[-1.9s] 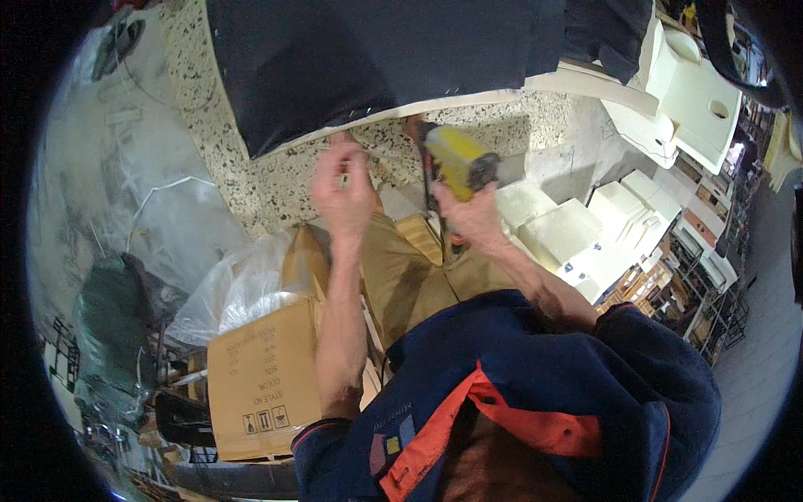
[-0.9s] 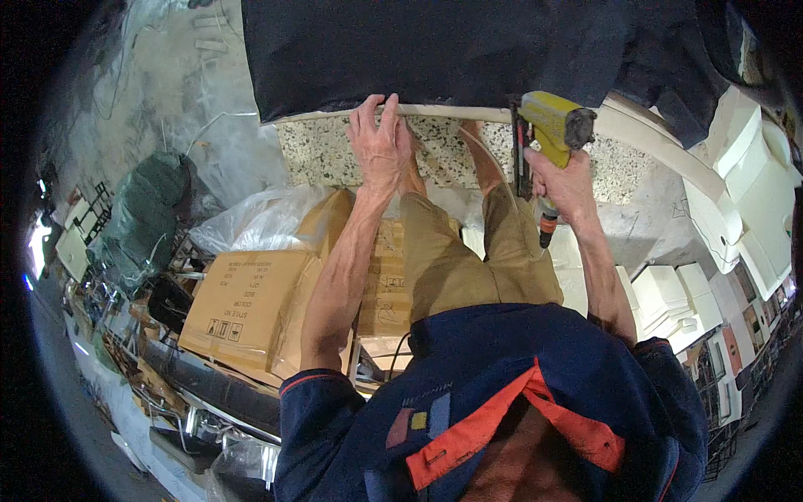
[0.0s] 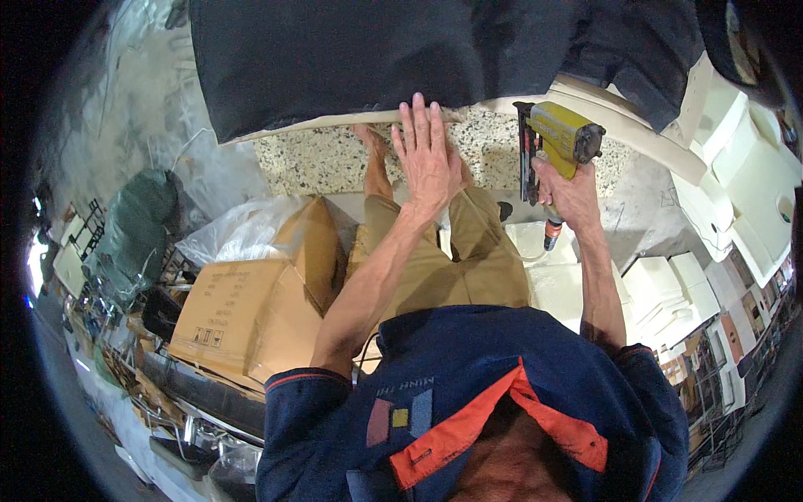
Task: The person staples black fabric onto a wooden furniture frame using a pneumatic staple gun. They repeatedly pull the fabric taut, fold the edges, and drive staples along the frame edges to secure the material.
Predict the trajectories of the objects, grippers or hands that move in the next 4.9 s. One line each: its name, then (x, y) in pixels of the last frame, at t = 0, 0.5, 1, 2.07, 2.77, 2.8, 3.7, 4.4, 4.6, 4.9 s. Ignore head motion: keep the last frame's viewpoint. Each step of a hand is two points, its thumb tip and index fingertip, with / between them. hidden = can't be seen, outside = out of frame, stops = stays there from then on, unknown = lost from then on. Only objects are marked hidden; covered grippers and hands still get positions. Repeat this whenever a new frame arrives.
yellow pneumatic staple gun: (557, 146) (549, 140) (674, 162) (551, 103) (499, 101) (497, 98) (624, 128) (675, 206) (675, 187) (666, 173)
black fabric sheet: (427, 55) (427, 55) (427, 55) outside outside outside outside outside stops
clear air hose: (521, 257) (554, 230) (580, 208) hidden hidden hidden (595, 231) hidden hidden hidden
left hand: (453, 152)/(436, 106) (463, 151)/(460, 105) (492, 140)/(476, 116) (480, 90)/(485, 91) (473, 101)/(480, 93) (474, 101)/(479, 92) (514, 96)/(519, 100) (516, 101)/(516, 106) (491, 145)/(488, 142) (434, 157)/(416, 138)
right hand: (535, 160)/(540, 160) (532, 153)/(538, 150) (661, 172)/(680, 156) (545, 127)/(548, 119) (500, 123)/(498, 103) (500, 122)/(497, 102) (616, 153)/(618, 147) (688, 194)/(681, 193) (676, 180)/(665, 170) (665, 169)/(655, 159)

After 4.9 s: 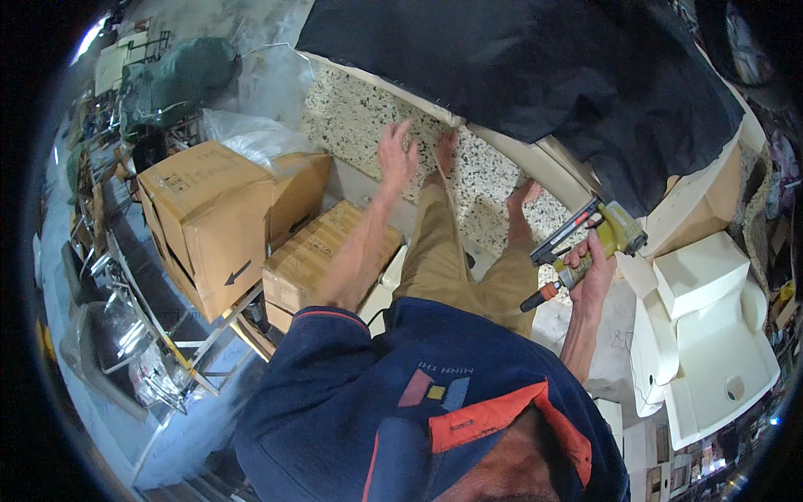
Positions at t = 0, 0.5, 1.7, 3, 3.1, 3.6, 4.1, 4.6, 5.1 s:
yellow pneumatic staple gun: (595, 238) (467, 153) (474, 153) (668, 373) (679, 348) (559, 190) (690, 161) (775, 271) hidden
clear air hose: hidden (377, 172) (381, 155) (542, 278) (519, 258) (317, 219) (317, 292) (710, 154) (772, 283)
left hand: (414, 143)/(410, 121) (409, 111)/(416, 94) (415, 117)/(428, 89) (486, 229)/(473, 226) (460, 201)/(454, 197) (201, 136)/(203, 130) (119, 171)/(113, 150) unknown
right hand: (593, 232)/(590, 224) (453, 152)/(454, 157) (450, 153)/(454, 159) (687, 380)/(683, 377) (695, 343)/(692, 339) (554, 179)/(546, 188) (688, 149)/(679, 156) (783, 268)/(779, 266) unknown

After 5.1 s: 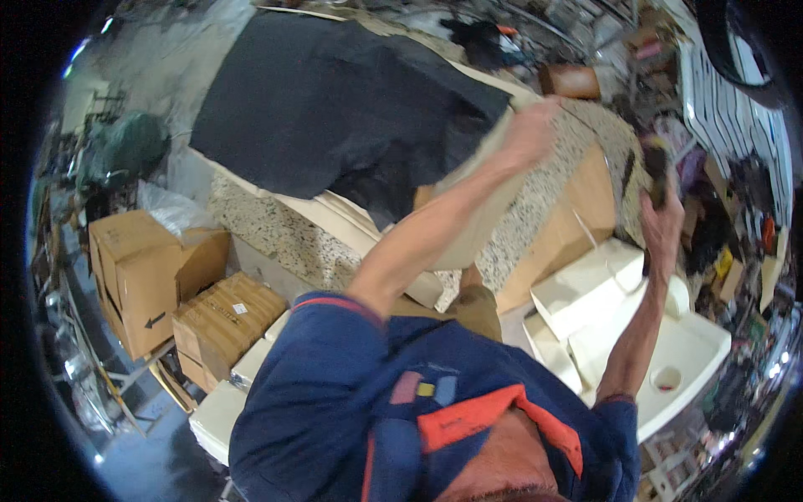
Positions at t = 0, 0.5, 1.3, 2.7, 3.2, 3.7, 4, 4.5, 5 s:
yellow pneumatic staple gun: (655, 173) (505, 97) (402, 37) hidden hidden hidden hidden hidden hidden
black fabric sheet: (345, 110) (345, 110) (345, 110) (331, 155) (328, 158) (329, 157) (304, 160) (287, 152) (281, 151)
clear air hose: (592, 238) (568, 164) (513, 60) hidden hidden hidden hidden hidden hidden
left hand: (551, 129)/(559, 102) (359, 216)/(347, 206) (296, 188)/(295, 194) (285, 191)/(286, 193) (272, 205)/(271, 204) (277, 186)/(280, 176) (277, 188)/(280, 177) (278, 185)/(282, 174) (278, 179)/(279, 174)
right hand: (647, 191)/(664, 161) (520, 117)/(500, 93) (432, 49)/(407, 33) (373, 66)/(372, 68) (233, 200)/(263, 218) (268, 320)/(281, 313) (306, 194)/(309, 188) (304, 190)/(307, 180) (298, 182)/(301, 173)

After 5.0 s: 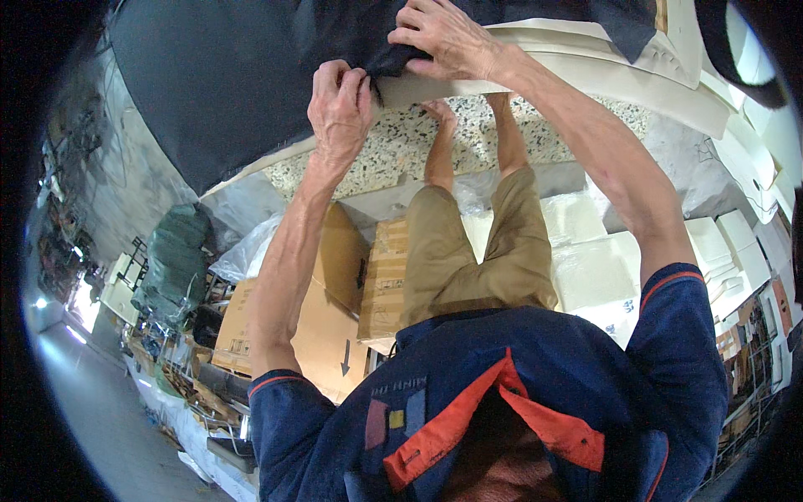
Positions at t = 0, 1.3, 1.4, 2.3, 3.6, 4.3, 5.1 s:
black fabric sheet: (326, 44) (335, 34) (331, 30) (360, 26) outside (364, 23) outside
left hand: (366, 81)/(363, 73) (365, 85)/(367, 69) (363, 84)/(366, 67) (374, 85)/(378, 72) (386, 96)/(388, 72) (386, 92)/(388, 68) (383, 90)/(384, 69)
right hand: (407, 58)/(400, 40) (404, 62)/(395, 56) (400, 59)/(393, 53) (414, 68)/(408, 65) unknown

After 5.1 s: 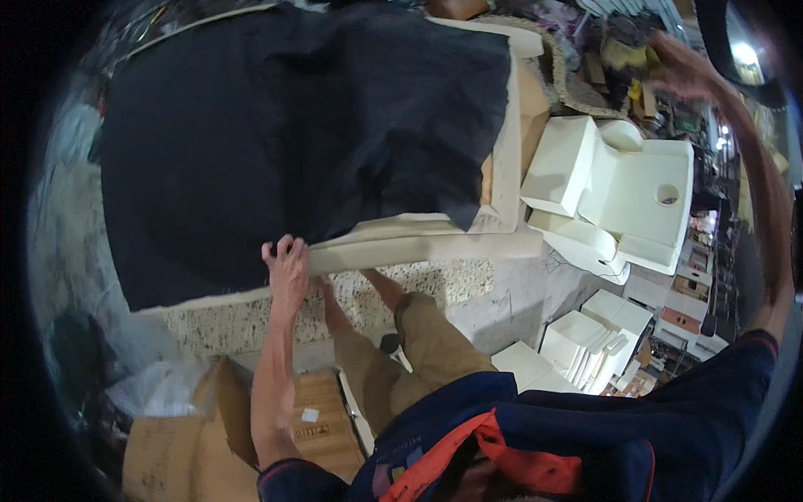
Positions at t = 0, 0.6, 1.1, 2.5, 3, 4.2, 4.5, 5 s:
yellow pneumatic staple gun: (634, 60) (341, 224) (331, 230) (512, 25) (489, 43) (544, 51) stops
black fabric sheet: (301, 141) (288, 204) (279, 214) (317, 125) (332, 131) (486, 124) (449, 123) (431, 115)
clear air hose: hidden (375, 179) (384, 184) hidden (568, 31) (576, 45) (576, 45) hidden
left hand: (303, 261)/(305, 246) (304, 263)/(306, 246) (306, 260)/(308, 245) (420, 151)/(394, 170) (389, 171)/(387, 181) (458, 255)/(451, 258) (485, 234)/(466, 250) (389, 239)/(386, 251)
right hand: (641, 76)/(635, 45) (334, 231)/(342, 235) (325, 235)/(334, 239) (516, 20)/(514, 11) (500, 43)/(487, 22) (527, 7)/(524, 3) (502, 21)/(498, 17) (499, 26)/(495, 22)

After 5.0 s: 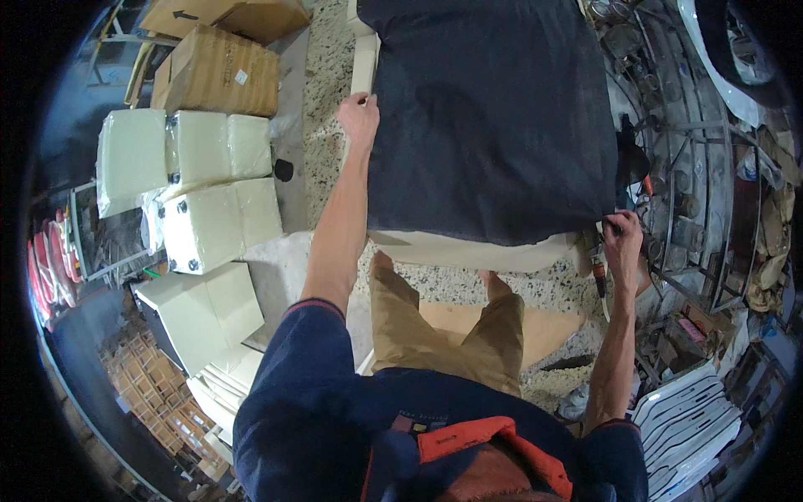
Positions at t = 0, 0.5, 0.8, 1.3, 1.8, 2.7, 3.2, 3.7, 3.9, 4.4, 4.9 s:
yellow pneumatic staple gun: (593, 261) hidden hidden hidden (719, 151) (380, 54) (376, 54) (377, 65) (376, 67) (497, 105) (558, 166)
black fabric sheet: (489, 123) (479, 109) (474, 107) (473, 108) (458, 89) (440, 62) (447, 62) (442, 66) (442, 72) (444, 71) (465, 108)
clear air hose: hidden hidden hidden hidden (578, 327) (386, 134) (377, 137) (368, 156) (364, 161) (460, 250) hidden
left hand: (374, 95)/(364, 96) (387, 73)/(379, 77) (388, 79)/(382, 82) (387, 85)/(373, 89) (387, 86)/(362, 78) (386, 91)/(363, 78) (390, 96)/(367, 79) (388, 83)/(365, 79) (391, 85)/(365, 79) (398, 133)/(382, 124) (435, 148)/(423, 152)
right hand: (608, 223)/(611, 216) (603, 244)/(608, 230) (598, 240)/(617, 213) (614, 248)/(637, 207) (726, 190)/(716, 195) (405, 55)/(408, 56) (398, 55)/(398, 59) (400, 69)/(399, 72) (397, 70)/(397, 73) (503, 136)/(508, 136) (558, 199)/(582, 180)

